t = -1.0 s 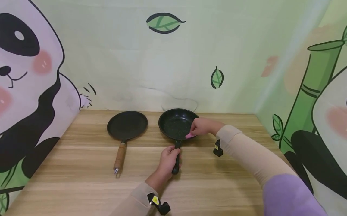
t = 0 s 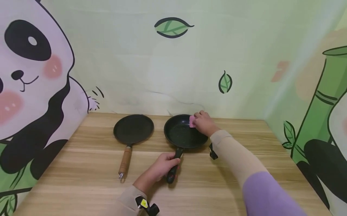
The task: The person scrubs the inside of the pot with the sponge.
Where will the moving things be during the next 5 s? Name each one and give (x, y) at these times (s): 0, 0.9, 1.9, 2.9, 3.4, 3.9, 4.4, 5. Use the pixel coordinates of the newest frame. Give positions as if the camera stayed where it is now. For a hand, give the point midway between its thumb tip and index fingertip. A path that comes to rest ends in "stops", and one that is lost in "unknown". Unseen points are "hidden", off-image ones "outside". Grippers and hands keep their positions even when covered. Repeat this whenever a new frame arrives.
pink sponge: (192, 122) (195, 124) (195, 142) (184, 142) (170, 134) (183, 141) (171, 135) (185, 141)
left hand: (178, 156) (172, 151) (171, 149) (171, 149) stops
right hand: (191, 123) (193, 125) (190, 139) (178, 139) (169, 132) (177, 138) (167, 131) (177, 138)

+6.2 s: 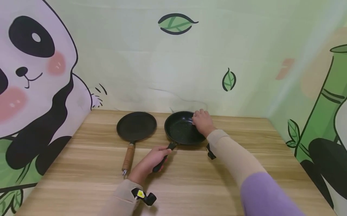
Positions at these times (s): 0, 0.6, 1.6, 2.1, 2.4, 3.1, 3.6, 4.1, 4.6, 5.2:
pink sponge: (194, 121) (184, 117) (181, 118) (184, 117) (176, 118) (179, 119) (198, 122) (194, 130) (190, 141) (172, 130)
right hand: (191, 120) (182, 115) (179, 118) (182, 117) (175, 119) (178, 119) (195, 123) (198, 133) (183, 136) (168, 125)

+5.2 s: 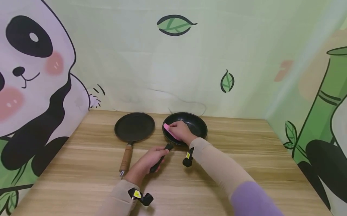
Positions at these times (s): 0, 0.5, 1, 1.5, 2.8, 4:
pink sponge: (170, 131) (173, 119) (173, 135) (175, 138) (173, 136) (197, 135)
right hand: (167, 126) (170, 117) (168, 131) (173, 137) (173, 137) (194, 132)

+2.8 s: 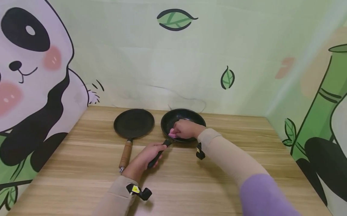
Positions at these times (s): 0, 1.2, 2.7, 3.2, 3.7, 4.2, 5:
pink sponge: (172, 133) (196, 132) (173, 123) (184, 122) hidden hidden (172, 131)
right hand: (172, 134) (193, 129) (172, 122) (183, 122) (194, 128) (191, 137) (171, 131)

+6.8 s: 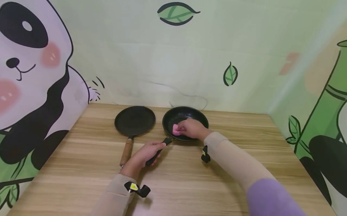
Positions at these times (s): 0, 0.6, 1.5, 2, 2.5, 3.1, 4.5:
pink sponge: (176, 130) (183, 123) (177, 133) (188, 128) (182, 120) (173, 128) (187, 122)
right hand: (176, 130) (181, 124) (176, 134) (186, 129) (181, 121) (173, 129) (186, 122)

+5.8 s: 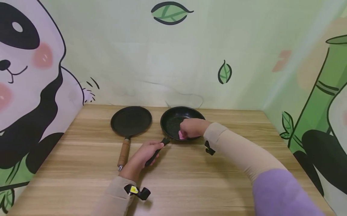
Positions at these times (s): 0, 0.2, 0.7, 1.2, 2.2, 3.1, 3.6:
pink sponge: (182, 135) (187, 134) (192, 125) (184, 118) (191, 107) (216, 115) (214, 123)
left hand: (163, 142) (163, 141) (164, 142) (164, 143) (166, 142) (177, 141) (178, 141)
right hand: (183, 133) (188, 132) (190, 124) (183, 120) (187, 108) (210, 113) (208, 118)

